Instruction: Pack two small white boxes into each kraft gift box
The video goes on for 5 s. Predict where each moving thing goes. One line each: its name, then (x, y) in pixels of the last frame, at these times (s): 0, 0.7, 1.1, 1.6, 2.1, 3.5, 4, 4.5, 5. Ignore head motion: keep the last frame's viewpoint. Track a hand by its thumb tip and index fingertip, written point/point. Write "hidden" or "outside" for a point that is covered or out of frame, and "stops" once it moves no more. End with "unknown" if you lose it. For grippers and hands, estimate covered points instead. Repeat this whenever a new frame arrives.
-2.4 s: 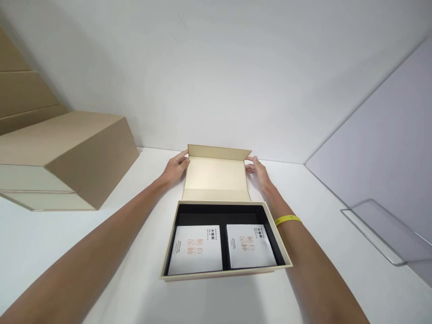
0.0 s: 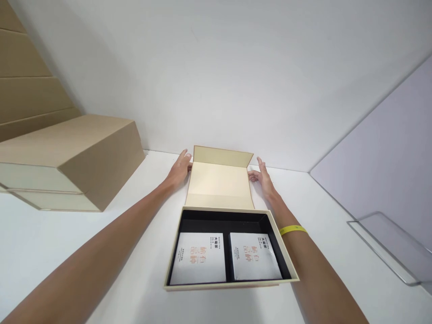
left hand: (190, 153)/(189, 152) (191, 153)/(196, 157) (191, 153)/(197, 159) (191, 154)/(192, 156) (190, 154)/(193, 155) (195, 158)/(196, 158) unknown

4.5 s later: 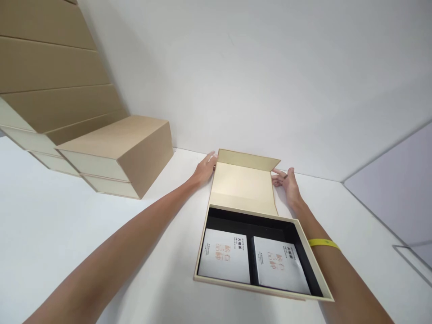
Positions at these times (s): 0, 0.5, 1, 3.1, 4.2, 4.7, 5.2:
right hand: (292, 167)/(273, 170) (290, 166)/(274, 168) (291, 166)/(275, 166) (283, 166)/(269, 169) stops

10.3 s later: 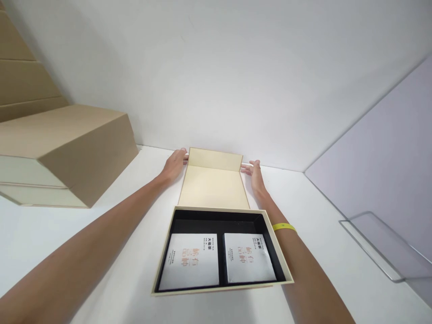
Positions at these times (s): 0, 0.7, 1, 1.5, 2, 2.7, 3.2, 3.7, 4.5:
right hand: (252, 160)/(246, 160) (252, 159)/(246, 161) (254, 158)/(244, 161) (260, 157)/(245, 161) (248, 159)/(243, 161) (248, 161)/(245, 160) (247, 161)/(245, 160) (245, 163)/(250, 157) (243, 169)/(251, 163)

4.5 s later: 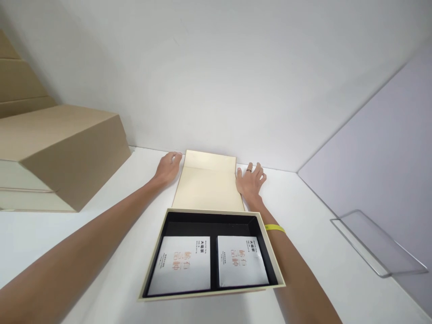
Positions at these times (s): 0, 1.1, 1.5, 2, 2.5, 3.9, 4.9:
right hand: (238, 170)/(246, 164) (239, 172)/(251, 164) (238, 174)/(249, 167) (237, 174)/(246, 168) (236, 176)/(245, 171) (240, 168)/(245, 167) (290, 208)/(270, 206)

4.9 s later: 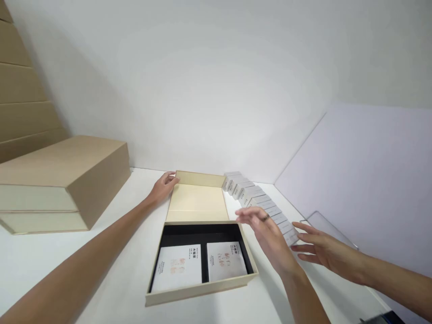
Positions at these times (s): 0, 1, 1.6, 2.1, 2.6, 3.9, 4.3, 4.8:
row of small white boxes: (259, 205) (258, 202) (257, 209) (253, 198) (228, 185) (215, 181) stops
small white box: (289, 238) hidden hidden (285, 223) (258, 197) (243, 184) (243, 184) (246, 185)
left hand: (178, 178)/(177, 175) (225, 175)/(222, 170) (236, 179)/(234, 174) (220, 193)/(223, 179) (200, 184)/(198, 176) (200, 189)/(193, 172) (204, 186)/(193, 171) (179, 186)/(165, 169)

